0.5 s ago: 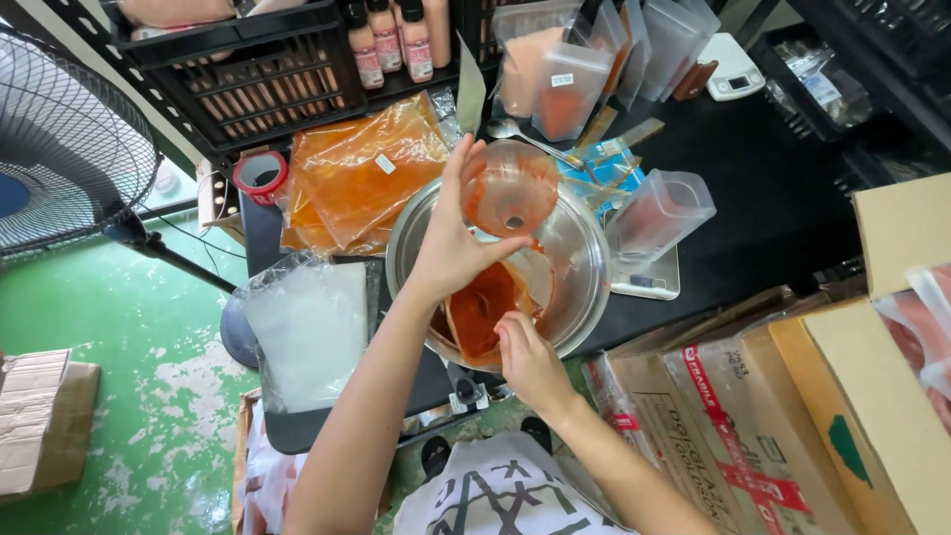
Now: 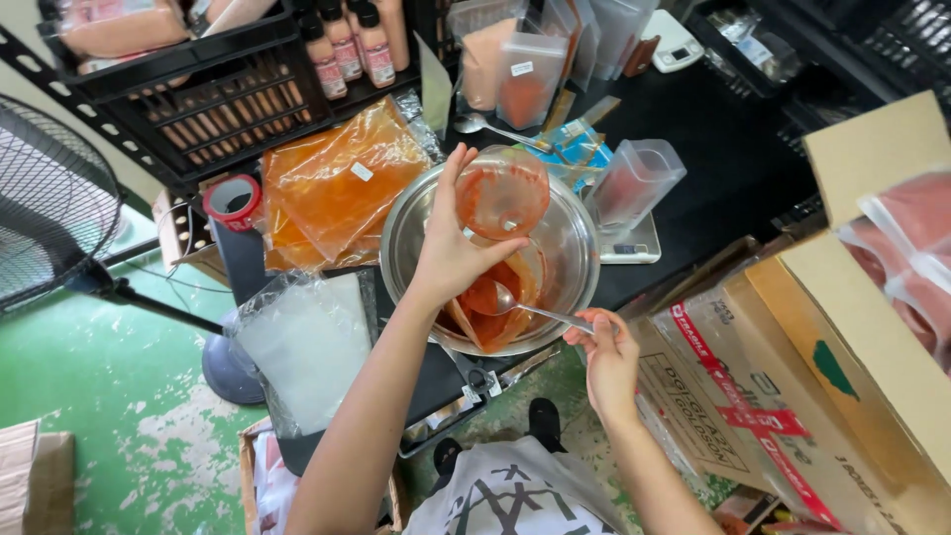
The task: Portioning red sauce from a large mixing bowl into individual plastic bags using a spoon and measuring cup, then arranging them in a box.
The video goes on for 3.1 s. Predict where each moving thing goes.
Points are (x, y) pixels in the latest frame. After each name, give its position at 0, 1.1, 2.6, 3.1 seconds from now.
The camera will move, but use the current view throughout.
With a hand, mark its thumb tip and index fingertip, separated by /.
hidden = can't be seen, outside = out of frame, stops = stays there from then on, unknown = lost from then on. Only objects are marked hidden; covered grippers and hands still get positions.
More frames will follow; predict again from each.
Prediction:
clear plastic funnel: (502, 195) (687, 119) (688, 130) (688, 132)
long metal spoon: (542, 312) (834, 178) (773, 133) (769, 130)
left hand: (525, 242)/(460, 142) (695, 158)/(667, 79) (691, 171)/(673, 87) (691, 173)/(675, 88)
right hand: (603, 319)/(587, 317) (945, 188)/(928, 191) (852, 140)/(825, 142) (847, 135)/(820, 137)

